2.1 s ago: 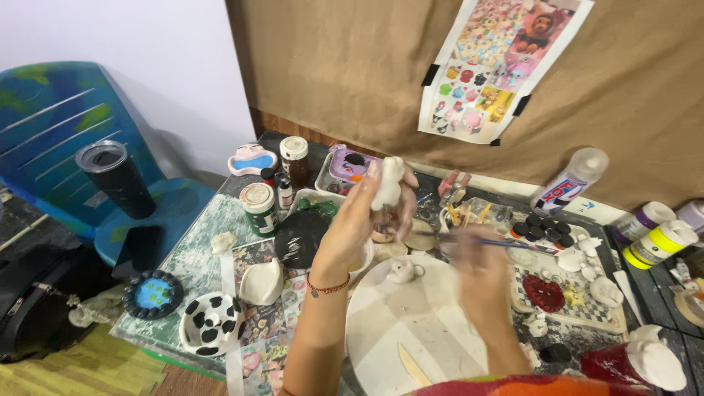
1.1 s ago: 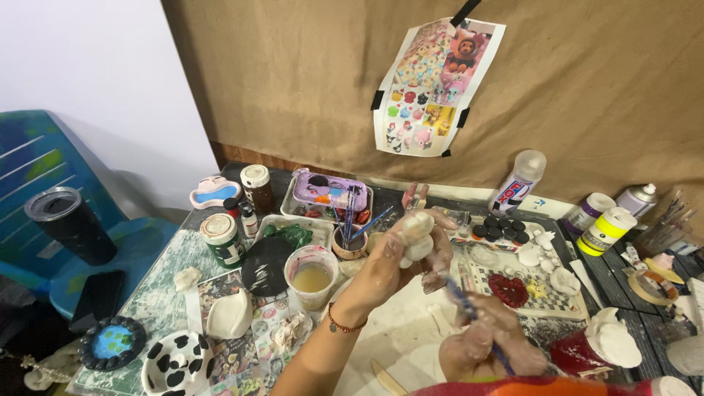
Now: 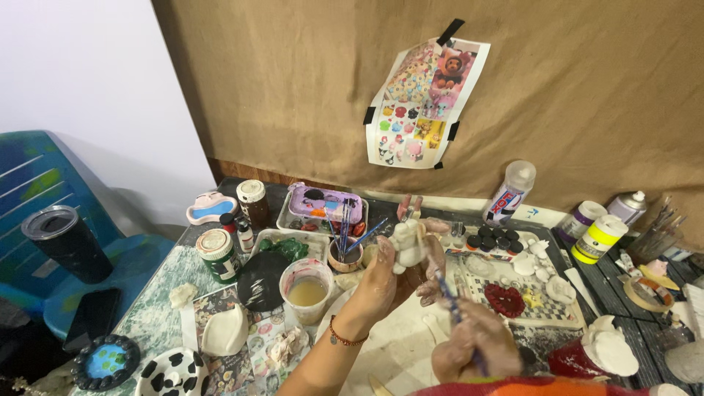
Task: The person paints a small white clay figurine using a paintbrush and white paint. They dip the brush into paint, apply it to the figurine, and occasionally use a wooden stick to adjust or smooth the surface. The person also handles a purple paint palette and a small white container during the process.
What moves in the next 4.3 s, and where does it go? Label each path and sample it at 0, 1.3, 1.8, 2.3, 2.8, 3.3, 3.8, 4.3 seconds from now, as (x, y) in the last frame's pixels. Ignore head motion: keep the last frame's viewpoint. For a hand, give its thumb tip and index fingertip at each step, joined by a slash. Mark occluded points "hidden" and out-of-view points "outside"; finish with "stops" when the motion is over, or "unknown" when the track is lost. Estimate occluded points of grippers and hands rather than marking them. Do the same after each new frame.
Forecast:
white clay bear figurine: (408, 244) (420, 244) (423, 240) (421, 234) (415, 240) (419, 245) (446, 283) (457, 296)
blue-handled paintbrush: (452, 305) (474, 321) (483, 314) (483, 297) (476, 318) (481, 328) (525, 303) (549, 310)
left hand: (376, 236)/(442, 230) (393, 228)/(448, 245) (398, 220)/(451, 236) (401, 219)/(433, 222) (390, 217)/(434, 222) (394, 222)/(420, 194) (424, 261)/(463, 284) (437, 277)/(473, 291)
right hand: (464, 324)/(461, 305) (503, 330)/(493, 321) (499, 319)/(482, 315) (491, 319)/(475, 311) (485, 319)/(476, 307) (503, 312)/(499, 295) (505, 291)/(504, 270) (475, 307)/(478, 287)

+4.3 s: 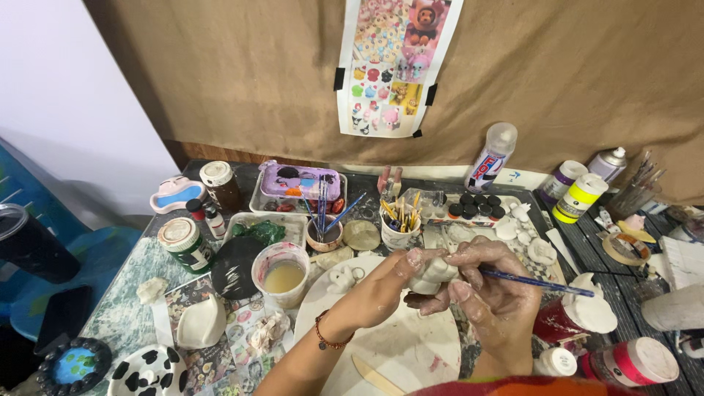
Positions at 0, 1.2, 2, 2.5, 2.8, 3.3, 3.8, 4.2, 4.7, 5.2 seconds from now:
white clay bear figurine: (433, 272) (435, 279) (427, 262) (416, 254) (413, 254) (424, 267) stops
blue-handled paintbrush: (526, 280) (530, 278) (548, 275) (524, 235) (522, 257) (504, 269) (510, 271) (515, 272) (537, 273) (517, 276)
left hand: (412, 254)/(451, 265) (417, 256)/(460, 281) (410, 233)/(447, 284) (395, 220)/(438, 272) (394, 215)/(429, 280) (406, 238)/(437, 264) (408, 241)/(440, 254) (410, 244)/(442, 263) (416, 237)/(437, 301) (417, 233)/(444, 270)
right hand: (452, 283)/(455, 262) (455, 284)/(458, 267) (489, 276)/(489, 276) (495, 221)/(503, 220) (470, 240)/(470, 234) (449, 274)/(446, 253) (446, 278)/(450, 256) (446, 280)/(451, 259) (490, 273)/(476, 270) (454, 279)/(452, 256)

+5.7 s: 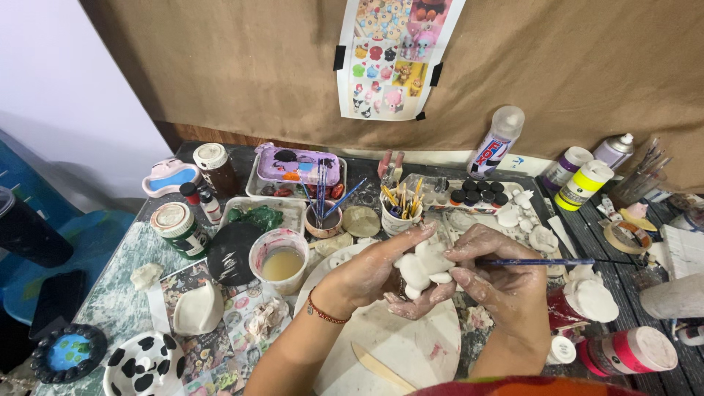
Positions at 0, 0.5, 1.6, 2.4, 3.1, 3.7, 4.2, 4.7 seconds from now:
white clay bear figurine: (424, 267) (423, 266) (434, 259) (409, 226) (406, 224) (403, 215) (405, 216) (413, 237)
blue-handled paintbrush: (526, 262) (521, 257) (523, 239) (483, 296) (479, 295) (496, 281) (464, 285) (567, 292)
left hand: (425, 223)/(446, 287) (423, 227)/(450, 279) (426, 229)/(442, 276) (387, 200)/(433, 232) (390, 196)/(427, 232) (378, 194)/(419, 226) (380, 197)/(424, 218) (394, 199)/(427, 254)
right hand: (453, 276)/(457, 259) (450, 274)/(457, 260) (483, 252)/(482, 251) (529, 292)/(491, 286) (489, 301)/(479, 278) (524, 290)/(489, 267) (464, 296)/(457, 265) (589, 284)/(539, 254)

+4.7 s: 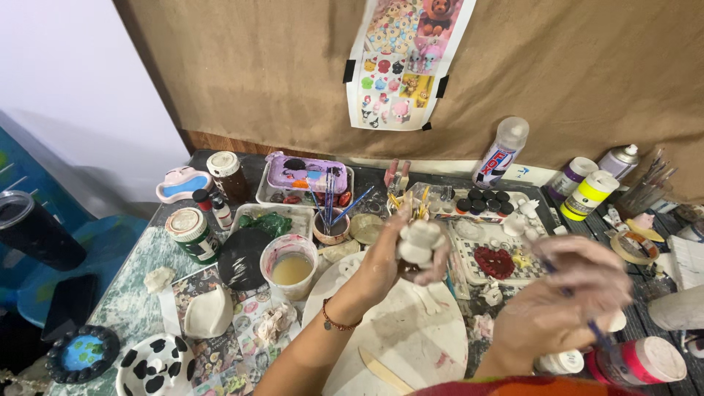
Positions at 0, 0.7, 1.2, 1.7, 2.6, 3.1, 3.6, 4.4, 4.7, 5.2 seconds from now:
white clay bear figurine: (419, 243) (428, 259) (434, 266) (434, 269) (337, 353) (329, 349) (325, 356) stops
blue-handled paintbrush: (572, 299) (514, 271) (512, 273) (511, 310) (318, 256) (401, 321) outside outside stops
left hand: (400, 206)/(433, 260) (422, 226)/(443, 254) (430, 230)/(440, 268) (438, 288)/(440, 272) (340, 374)/(335, 335) (330, 377)/(332, 329) (336, 383)/(341, 334) stops
right hand: (594, 290)/(544, 261) (452, 255)/(457, 250) (469, 269)/(460, 238) (456, 300)/(469, 267) (304, 262)/(316, 255) (399, 327)/(399, 317) outside outside outside outside

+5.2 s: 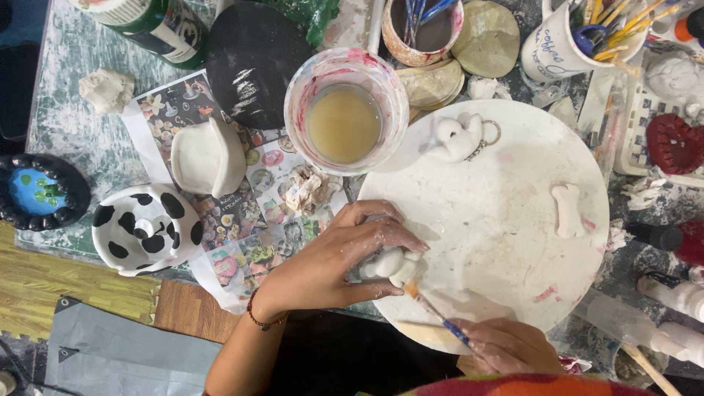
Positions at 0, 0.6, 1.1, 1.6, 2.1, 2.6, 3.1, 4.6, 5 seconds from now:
white clay bear figurine: (391, 265) (391, 265) (393, 270) (392, 262) (389, 267) (395, 270) (397, 269) (402, 272) (402, 277)
blue-handled paintbrush: (453, 329) (465, 322) (506, 270) (497, 269) (525, 246) stops
wooden sculpting knife: (438, 335) (438, 335) (438, 335) (452, 332) (593, 316) (591, 387) (452, 339) (481, 337) (484, 350)
left hand: (395, 299)/(419, 251) (396, 299)/(417, 250) (395, 302)/(421, 251) (405, 289)/(414, 235) (402, 293)/(406, 229) (400, 303)/(413, 239) (401, 303)/(414, 243) (417, 313)/(409, 239) (416, 306)/(418, 250)
right hand: (494, 335)/(478, 312) (485, 342)/(473, 333) (504, 298)/(489, 274) (437, 327)/(461, 300) (613, 308)/(639, 307) (572, 347)/(560, 331) (446, 326)/(461, 312) (466, 302)/(446, 308) (479, 329)/(446, 333)

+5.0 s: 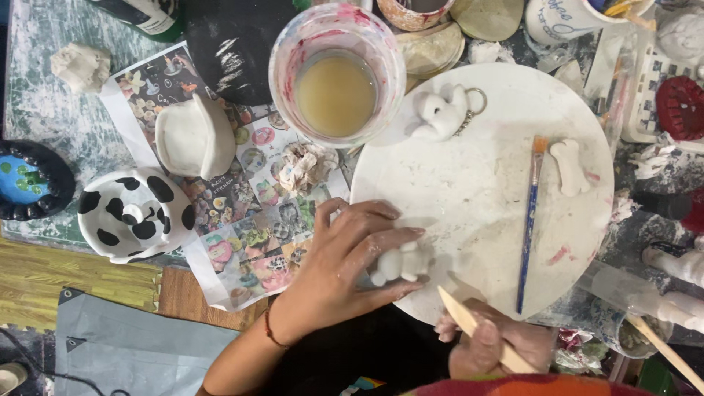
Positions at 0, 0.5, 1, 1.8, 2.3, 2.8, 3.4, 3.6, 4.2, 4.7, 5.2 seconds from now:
white clay bear figurine: (400, 263) (402, 266) (402, 264) (402, 263) (399, 262) (405, 280) outside outside outside outside outside
blue-handled paintbrush: (530, 223) (530, 223) (530, 223) (530, 223) (530, 223) (524, 261) outside outside outside outside outside
wooden sculpting knife: (487, 334) (477, 319) (475, 314) (476, 323) (513, 282) (496, 269) stops
left hand: (416, 292)/(417, 234) (414, 279)/(417, 240) (413, 278)/(415, 241) (415, 282)/(421, 239) (415, 288)/(395, 222) (415, 306)/(393, 257) outside outside outside outside outside
right hand: (482, 313)/(448, 317) (462, 303)/(463, 288) (456, 298)/(468, 284) (461, 307)/(451, 295) (522, 265)/(533, 235) (511, 277)/(536, 267) outside outside outside outside outside

